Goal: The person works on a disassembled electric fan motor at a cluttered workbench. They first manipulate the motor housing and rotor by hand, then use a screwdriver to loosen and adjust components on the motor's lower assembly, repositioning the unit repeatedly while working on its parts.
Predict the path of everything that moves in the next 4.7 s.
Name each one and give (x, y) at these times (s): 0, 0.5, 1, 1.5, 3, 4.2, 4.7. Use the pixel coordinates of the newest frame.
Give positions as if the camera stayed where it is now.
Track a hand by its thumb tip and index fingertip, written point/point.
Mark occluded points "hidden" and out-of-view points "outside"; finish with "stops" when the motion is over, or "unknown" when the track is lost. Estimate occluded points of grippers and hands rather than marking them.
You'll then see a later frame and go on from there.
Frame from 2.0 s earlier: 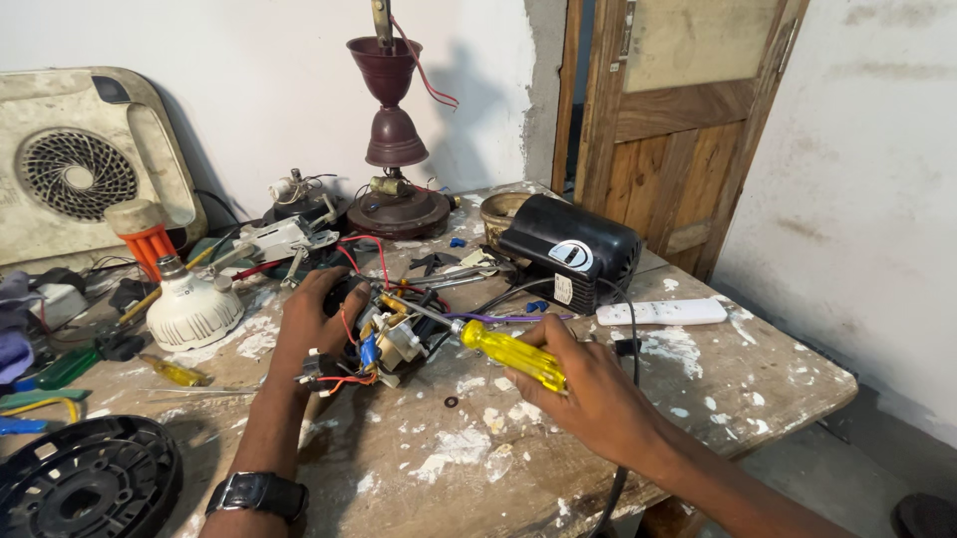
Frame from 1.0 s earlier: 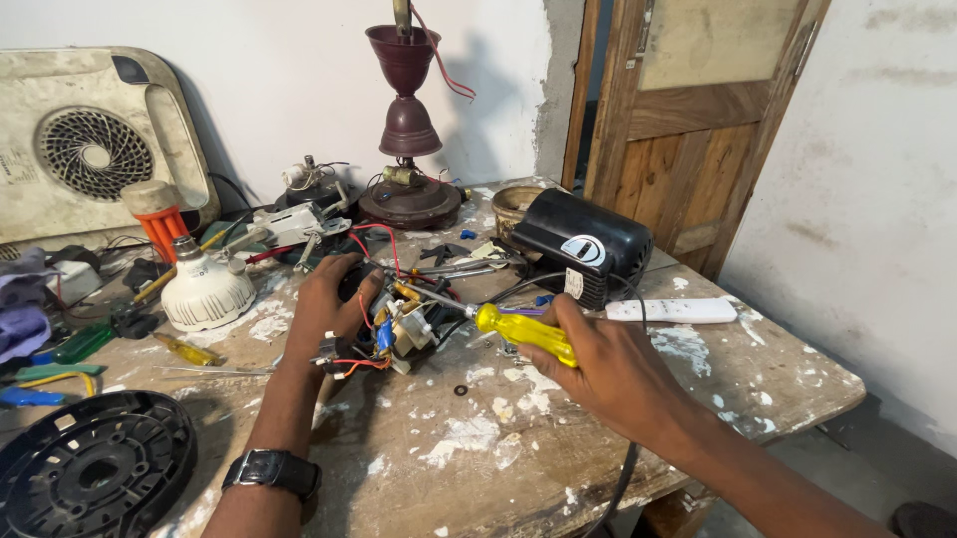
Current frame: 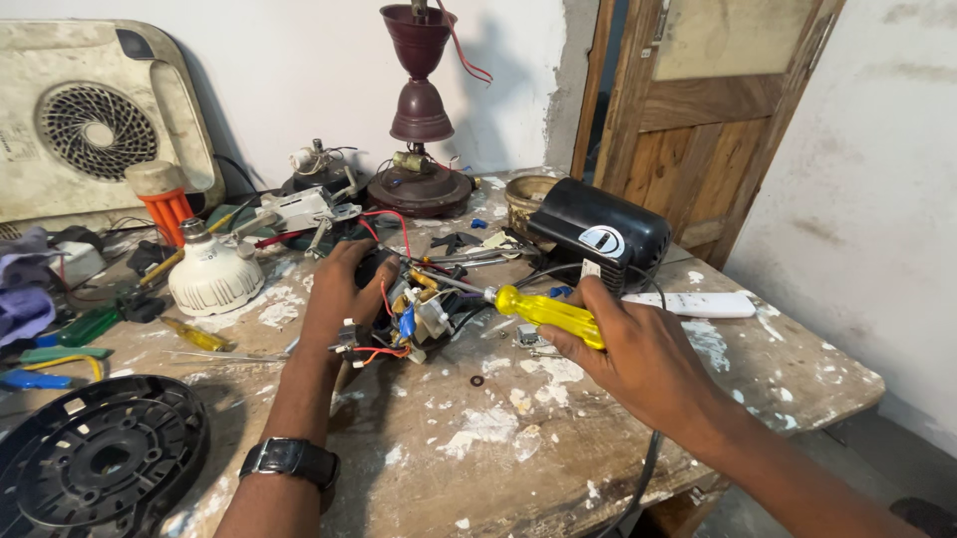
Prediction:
right hand: (555, 333)/(581, 309) (548, 341)/(564, 316) (538, 343)/(553, 319) (527, 341)/(556, 318) (539, 352)/(553, 304) (535, 318)/(546, 286) (533, 328)/(558, 317)

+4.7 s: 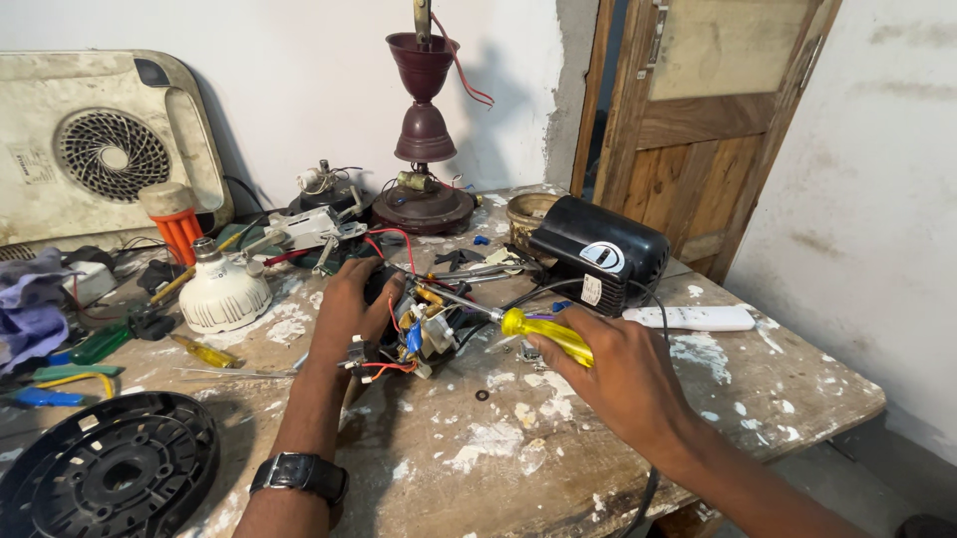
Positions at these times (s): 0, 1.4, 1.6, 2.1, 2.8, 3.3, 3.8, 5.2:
right hand: (536, 343)/(561, 331) (552, 363)/(551, 292) (550, 367)/(560, 328) (542, 360)/(558, 330) (555, 333)/(558, 296) (546, 355)/(564, 338) (544, 349)/(551, 320) (538, 338)/(547, 294)

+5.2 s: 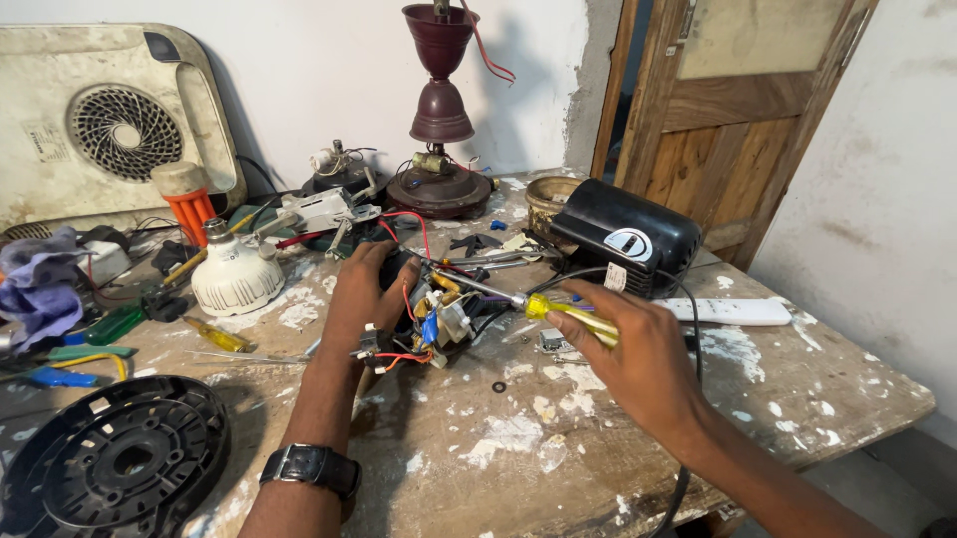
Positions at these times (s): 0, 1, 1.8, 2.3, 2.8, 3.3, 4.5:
left hand: (413, 264)/(393, 247) (410, 264)/(390, 245) (409, 264)/(389, 246) (411, 263)/(391, 246) (412, 263)/(391, 245) (413, 262)/(392, 244) (395, 250)/(394, 246)
right hand: (556, 328)/(567, 282) (556, 349)/(579, 321) (542, 343)/(567, 299) (552, 325)/(561, 302) (565, 326)/(565, 288) (554, 336)/(563, 309) (557, 341)/(579, 310)

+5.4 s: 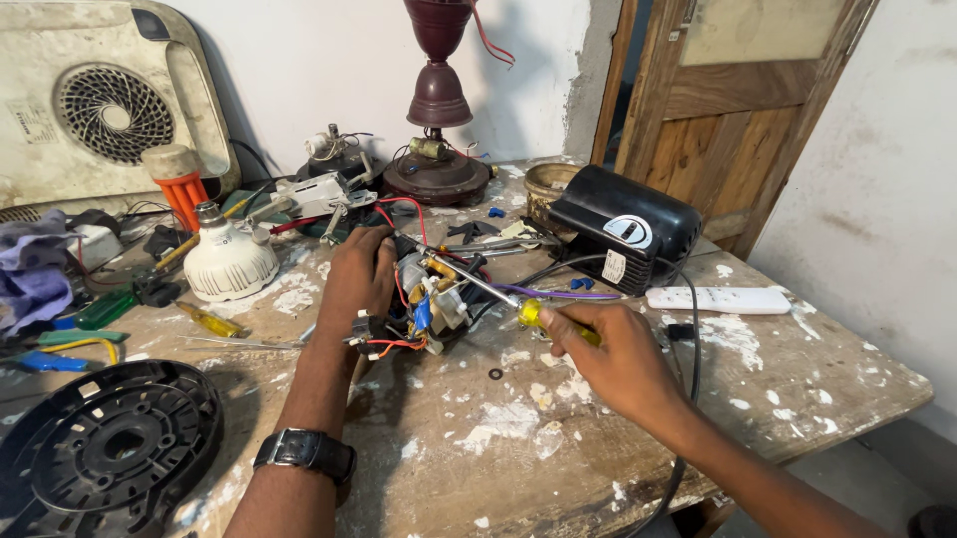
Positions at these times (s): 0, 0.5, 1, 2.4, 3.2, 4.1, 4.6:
left hand: (386, 243)/(386, 231) (388, 244)/(390, 230) (389, 245)/(391, 231) (390, 247)/(391, 230) (388, 246)/(388, 230) (406, 244)/(386, 230) (429, 256)/(384, 238)
right hand: (541, 323)/(548, 333) (545, 323)/(554, 300) (545, 322)/(562, 302) (540, 319)/(551, 309) (539, 329)/(558, 310) (536, 323)/(537, 320) (538, 280)/(537, 301)

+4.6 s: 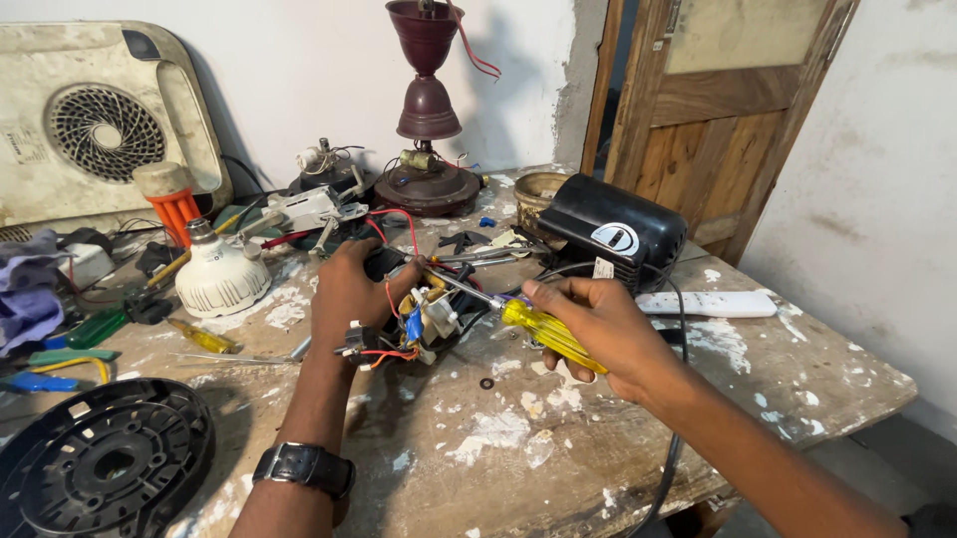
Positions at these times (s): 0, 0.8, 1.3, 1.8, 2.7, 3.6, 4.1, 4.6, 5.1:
left hand: (421, 267)/(377, 249) (390, 253)/(372, 246) stops
right hand: (529, 289)/(529, 309) (533, 342)/(544, 314) (532, 345)/(544, 320) (537, 345)/(546, 318) (528, 326)/(527, 346) (535, 343)/(539, 321) (541, 309)/(537, 325) (557, 318)/(556, 302) (546, 335)/(570, 324)

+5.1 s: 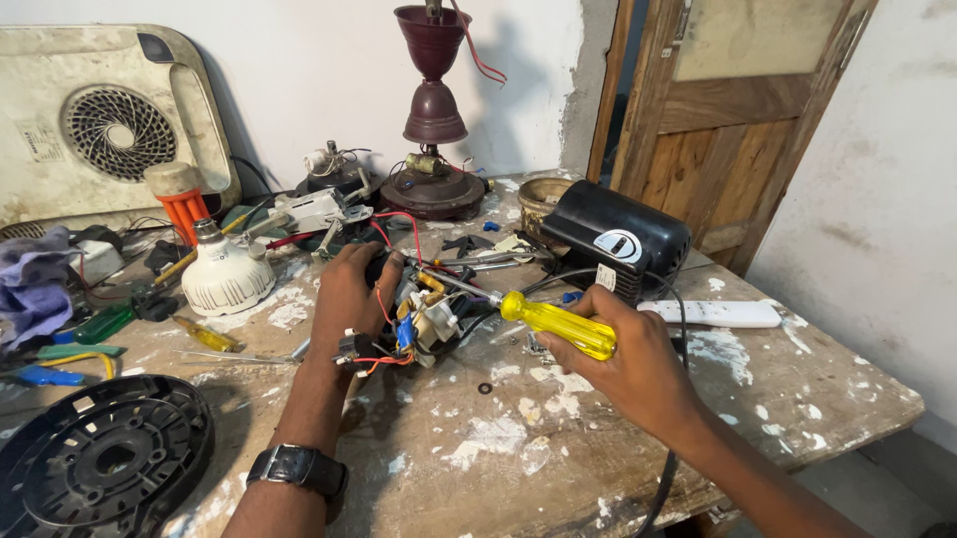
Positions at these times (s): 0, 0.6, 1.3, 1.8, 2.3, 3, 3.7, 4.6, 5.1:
right hand: (547, 341)/(572, 330) (549, 312)/(549, 315) (539, 359)/(553, 330) (544, 344)/(553, 330) (556, 332)/(560, 322) (547, 331)/(557, 316) (550, 352)/(555, 322) (545, 346)/(561, 309) (556, 348)/(553, 313)

